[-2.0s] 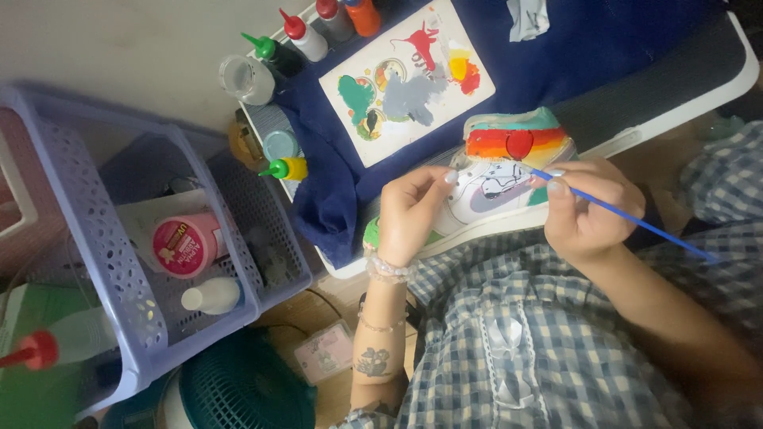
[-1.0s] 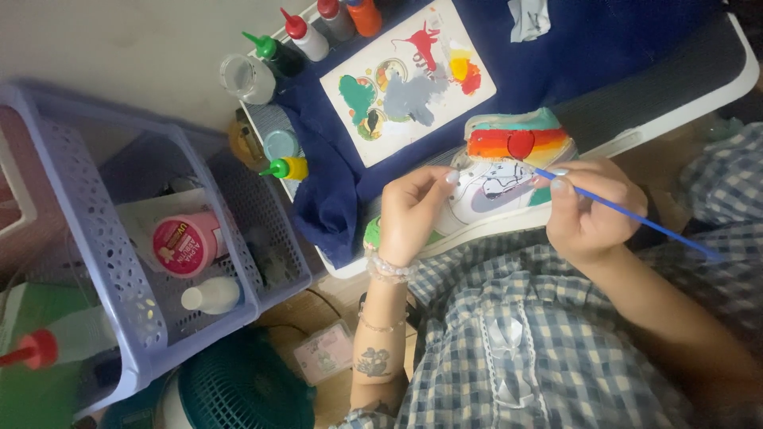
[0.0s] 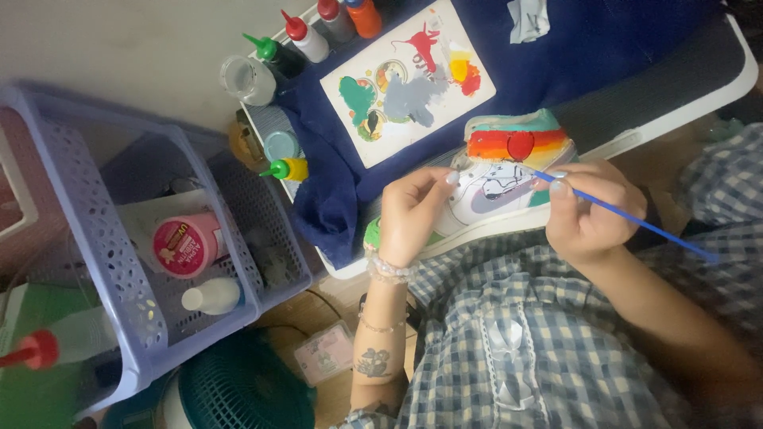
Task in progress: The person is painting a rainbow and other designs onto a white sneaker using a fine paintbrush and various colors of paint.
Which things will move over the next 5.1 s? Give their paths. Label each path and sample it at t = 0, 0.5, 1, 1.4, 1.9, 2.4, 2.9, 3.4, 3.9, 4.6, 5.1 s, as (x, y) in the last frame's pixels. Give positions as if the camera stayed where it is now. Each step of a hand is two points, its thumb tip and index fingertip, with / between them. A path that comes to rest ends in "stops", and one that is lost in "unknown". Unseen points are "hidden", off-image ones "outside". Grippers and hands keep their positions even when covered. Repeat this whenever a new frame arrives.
blue fine paintbrush: (620, 212) (636, 219) (700, 201) (728, 172) (722, 167) (719, 175) (706, 187) (549, 282) (527, 273) (613, 225) (598, 238)
white sneaker with rainbow design: (491, 192) (492, 192) (488, 193) (486, 186) (477, 179) (477, 178) (477, 176) (471, 171) (476, 173) stops
left hand: (450, 182)/(455, 179) (449, 182)/(454, 180) (443, 184)/(449, 179) (434, 181)/(440, 175) (419, 174)/(427, 168) (418, 172)/(427, 168) (420, 171)/(428, 168) (417, 167)/(423, 163) (421, 169)/(428, 165) stops
right hand: (556, 181)/(573, 174) (568, 183)/(584, 179) (633, 185)/(644, 185) (680, 164)/(684, 166) (673, 161)/(679, 165) (671, 166)/(677, 170) (643, 176)/(654, 176) (510, 256)/(510, 253) (488, 250)/(489, 247) (580, 204)/(570, 198) (538, 207)/(543, 205)

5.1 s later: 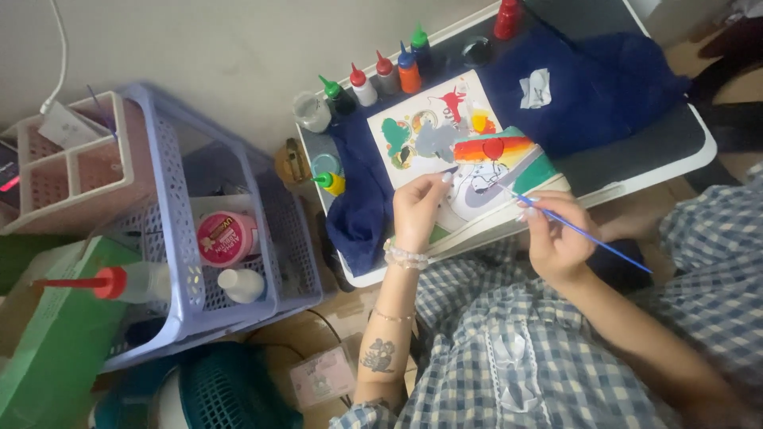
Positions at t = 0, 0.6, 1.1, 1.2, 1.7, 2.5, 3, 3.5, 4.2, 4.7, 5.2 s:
blue fine paintbrush: (575, 229) (544, 229) (533, 233) (533, 233) (531, 234) (532, 233) (535, 236) (539, 234) (547, 230) (556, 225) (562, 222)
right hand: (530, 203)/(534, 203) (502, 208)/(504, 200) (496, 209)/(497, 204) (494, 210)/(497, 203) (496, 211)/(495, 205) (497, 210)/(498, 205) (498, 210)/(501, 208) (501, 207)/(505, 206) (507, 199)/(512, 200) (517, 195)/(521, 194) (522, 192)/(526, 191)

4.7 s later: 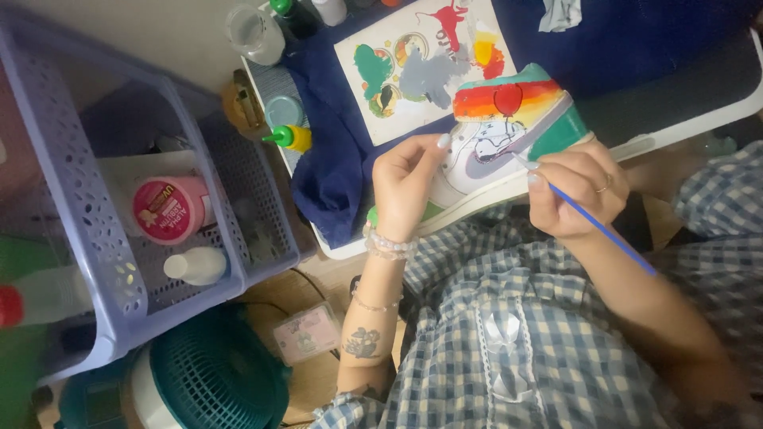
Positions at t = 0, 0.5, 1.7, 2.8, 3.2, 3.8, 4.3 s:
blue fine paintbrush: (583, 212) (591, 208) (625, 163) (618, 165) (623, 164) (634, 160) (654, 153)
right hand: (534, 168)/(539, 167) (541, 164)/(547, 162) (556, 154)/(569, 142) (552, 149)/(567, 136) (556, 144)/(572, 132) (563, 140)/(580, 128) (591, 130)/(607, 123)

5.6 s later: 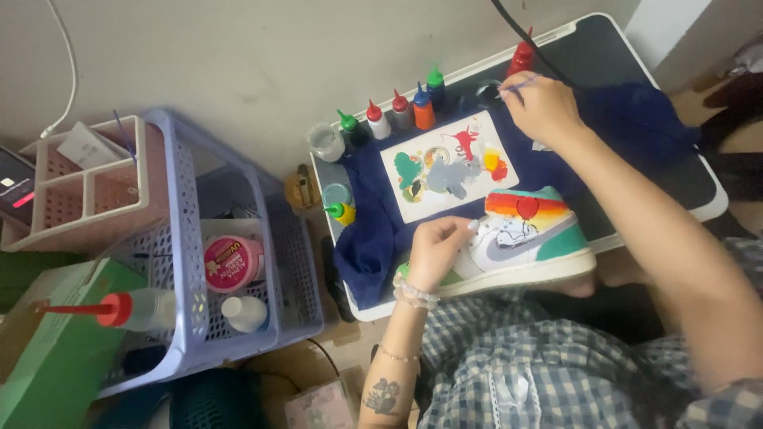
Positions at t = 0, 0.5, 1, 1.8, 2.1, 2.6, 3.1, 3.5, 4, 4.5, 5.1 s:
blue fine paintbrush: (515, 86) (476, 84) (303, 118) (358, 71) (508, 71) (523, 66) (523, 64) (521, 66) (523, 64) (545, 55) (537, 140)
right hand: (509, 93)/(507, 92) (462, 94)/(462, 89) (303, 121)/(305, 118) (354, 76)/(352, 77) (508, 71)/(511, 73) (521, 70)/(522, 71) (520, 64)/(522, 67) (519, 71)/(522, 73) (521, 68)/(523, 69) (542, 51)/(548, 45) (553, 133)/(533, 135)

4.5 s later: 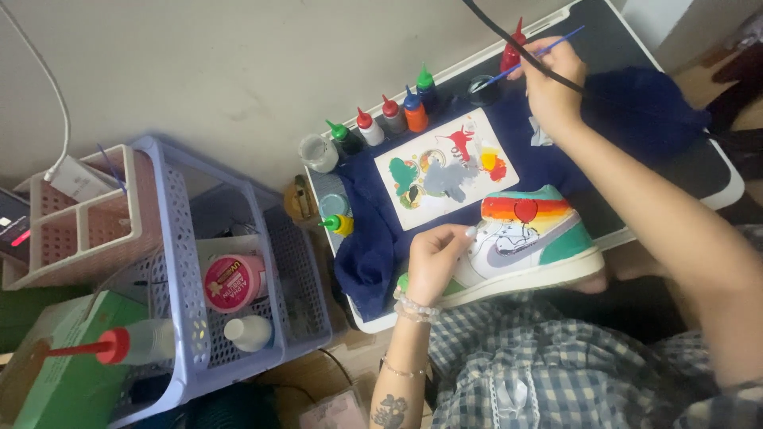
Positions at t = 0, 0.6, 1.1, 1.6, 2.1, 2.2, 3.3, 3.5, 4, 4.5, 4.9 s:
blue fine paintbrush: (526, 60) (521, 149) (558, 284) (549, 299) (541, 297) (539, 296) (539, 298) (537, 299) stops
white sneaker with rainbow design: (511, 251) (505, 243) (499, 242) (499, 234) stops
left hand: (468, 236)/(474, 237) (463, 233)/(467, 231) stops
right hand: (522, 55)/(528, 50) (537, 141)/(517, 144) (526, 264)/(535, 259) (517, 277)/(518, 266) (512, 275)/(511, 267) (512, 273)/(508, 265) (512, 274)/(508, 266) stops

